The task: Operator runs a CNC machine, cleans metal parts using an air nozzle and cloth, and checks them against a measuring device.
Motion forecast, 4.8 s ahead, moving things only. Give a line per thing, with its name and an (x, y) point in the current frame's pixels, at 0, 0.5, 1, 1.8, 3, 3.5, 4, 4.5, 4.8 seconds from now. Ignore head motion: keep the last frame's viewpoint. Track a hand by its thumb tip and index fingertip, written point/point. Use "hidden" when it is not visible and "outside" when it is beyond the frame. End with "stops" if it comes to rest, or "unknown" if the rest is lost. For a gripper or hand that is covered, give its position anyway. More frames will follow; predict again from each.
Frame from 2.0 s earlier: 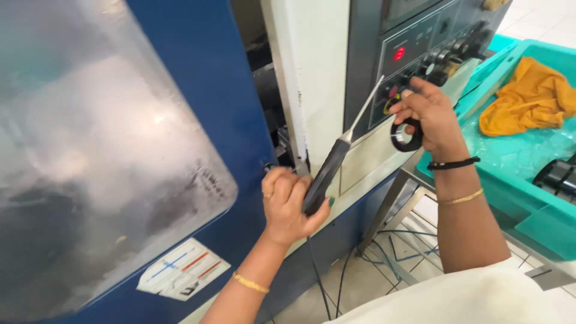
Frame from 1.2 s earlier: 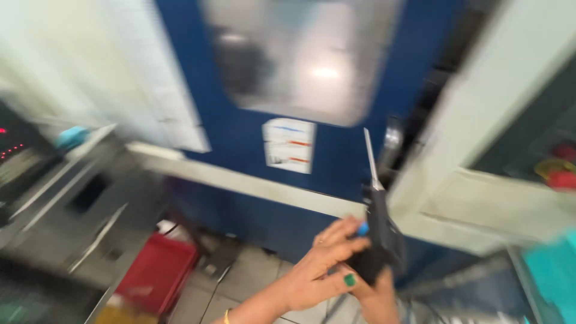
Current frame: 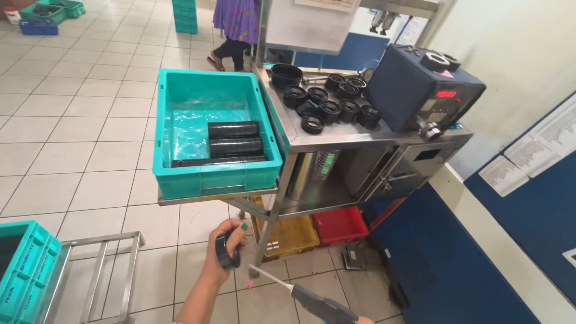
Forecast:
black air blow gun: (320, 306) (331, 276) (316, 299) (303, 293) (304, 300) (306, 314) outside outside hidden
black metal ring: (227, 250) (227, 254) (222, 252) (213, 247) (219, 243) (225, 245) (292, 268) (389, 319) outside
left hand: (244, 226)/(245, 228) (246, 233)/(235, 236) (229, 250)/(225, 256) (202, 230)/(214, 245) (212, 227)/(224, 242) (214, 228)/(224, 244) (288, 250)/(297, 263) (389, 290)/(403, 320) outside
right hand: (344, 310)/(334, 301) (342, 308)/(338, 310) outside/(323, 323) outside outside outside outside outside unknown

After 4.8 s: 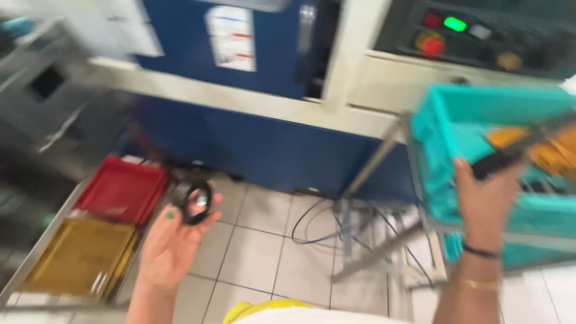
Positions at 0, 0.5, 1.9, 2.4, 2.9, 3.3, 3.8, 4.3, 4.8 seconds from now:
black air blow gun: (513, 151) hidden hidden (434, 131) hidden hidden hidden hidden hidden
black metal ring: (193, 202) (122, 227) outside outside outside outside outside outside outside
left hand: (169, 209)/(194, 194) (94, 234)/(121, 231) unknown
right hand: (453, 163)/(500, 151) (280, 178)/(298, 141) outside unknown

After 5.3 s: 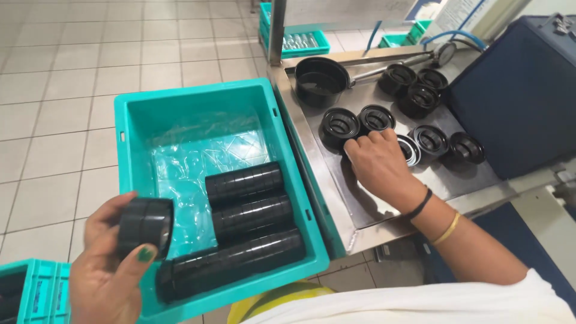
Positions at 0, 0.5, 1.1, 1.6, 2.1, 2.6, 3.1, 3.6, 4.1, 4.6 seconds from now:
black metal ring: (135, 229) (116, 236) (156, 235) (156, 237) (150, 247) (242, 183) (373, 156) (380, 169) (240, 156) (193, 226)
black metal ring: (158, 229) (141, 239) (170, 236) (171, 238) (164, 248) (257, 186) (386, 163) (381, 184) (250, 160) (204, 227)
small dark cloth: (358, 144) (370, 85) (332, 62) (322, 79) (325, 76) (380, 58) (386, 178) (386, 185) (399, 159) (401, 160)
left hand: (153, 251)/(155, 225) (111, 227)/(117, 212) (163, 254)/(169, 225) (164, 253)/(170, 226) (157, 256)/(168, 234) (249, 178)/(252, 165) (393, 168)/(362, 145) (398, 155)/(391, 169) (264, 156)/(253, 149) (203, 206)/(199, 205)
right hand: (357, 157)/(356, 156) (387, 79)/(375, 76) (342, 59)/(329, 49) (333, 75)/(327, 73) (328, 66)/(324, 63) (390, 64)/(391, 55) (394, 180)/(383, 169) (395, 185)/(379, 181) (411, 167)/(399, 153) (419, 165)/(411, 147)

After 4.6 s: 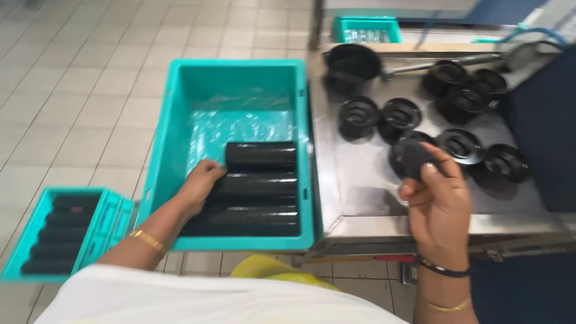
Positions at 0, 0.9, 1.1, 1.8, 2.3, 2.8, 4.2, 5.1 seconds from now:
small dark cloth: (414, 158) (405, 152) (398, 139) (381, 171) (367, 170) (442, 155) (394, 151) (377, 161)
stack of black metal rings: (358, 117) (369, 119) (382, 133) (374, 159) (356, 156) (226, 145) hidden hidden
stack of black metal rings: (400, 118) (400, 118) (400, 118) (400, 118) (400, 118) (400, 118) (377, 127) (372, 140)
left hand: (224, 169)/(222, 168) (378, 116)/(383, 114) (397, 154)/(381, 133) (392, 142)/(402, 132) (370, 159)/(377, 146) (236, 129)/(226, 133) (379, 145)/(381, 130) (382, 148)/(393, 125)
right hand: (430, 166)/(427, 146) (412, 161)/(412, 138) (397, 163)/(393, 147) (385, 175)/(372, 175) (368, 175)/(353, 167) (454, 166)/(446, 152) (387, 153)/(389, 135) (401, 155)/(375, 154)

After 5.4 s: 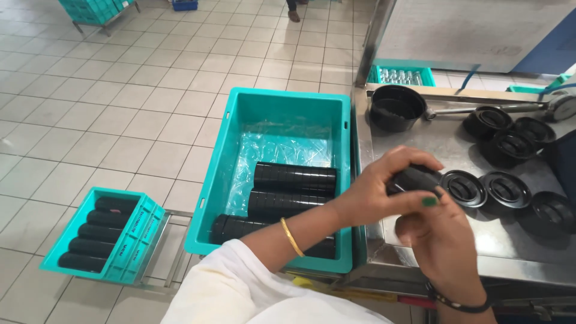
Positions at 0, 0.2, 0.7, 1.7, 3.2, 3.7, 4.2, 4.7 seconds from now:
small dark cloth: (423, 187) (401, 200) (461, 195) (521, 205) (448, 202) (461, 185) (418, 208) (489, 198)
stack of black metal rings: (412, 182) (350, 178) (252, 186) hidden hidden hidden hidden hidden
stack of black metal rings: (462, 191) (462, 191) (462, 191) (462, 191) (441, 197) (457, 185) (409, 189) (256, 153)
left hand: (430, 202)/(431, 174) (364, 183)/(366, 169) (263, 185)/(249, 178) (447, 214)/(463, 182) (465, 185)/(465, 171) (476, 193)/(477, 170) (428, 189)/(430, 179) (271, 150)/(255, 148)
right hand: (443, 197)/(417, 195) (408, 219)/(396, 196) (479, 212)/(469, 191) (529, 220)/(524, 203) (436, 214)/(428, 212) (478, 203)/(459, 199) (425, 223)/(419, 199) (502, 211)/(495, 190)

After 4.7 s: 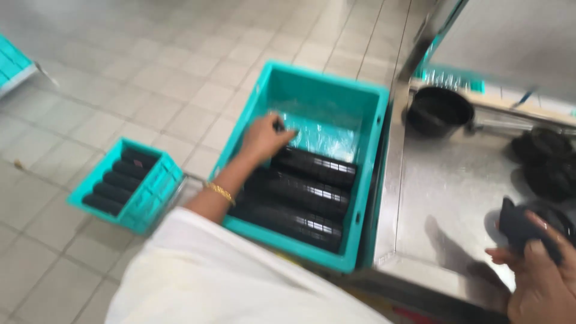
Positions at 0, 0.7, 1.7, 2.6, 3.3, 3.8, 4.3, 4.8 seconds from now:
small dark cloth: (524, 229) (528, 231) (517, 246) (445, 209) (420, 218) (404, 224) (460, 197) (452, 209)
stack of black metal rings: (280, 133) (269, 148) hidden hidden hidden hidden hidden hidden
stack of black metal rings: (547, 225) (547, 225) (479, 187) (440, 188) (377, 170) (375, 186) (299, 128) (246, 174)
left hand: (295, 133)/(280, 128) (271, 132)/(273, 133) (499, 182)/(494, 186) (462, 192)/(469, 189) (380, 179)/(399, 170) (387, 176)/(396, 188) (300, 126)/(314, 116) (270, 189)/(263, 165)
right hand: (535, 246)/(532, 221) (542, 249)/(537, 228) (531, 263)/(528, 235) (443, 216)/(424, 205) (411, 245)/(404, 234) (425, 215)/(424, 205) (469, 217)/(470, 192) (459, 218)/(459, 200)

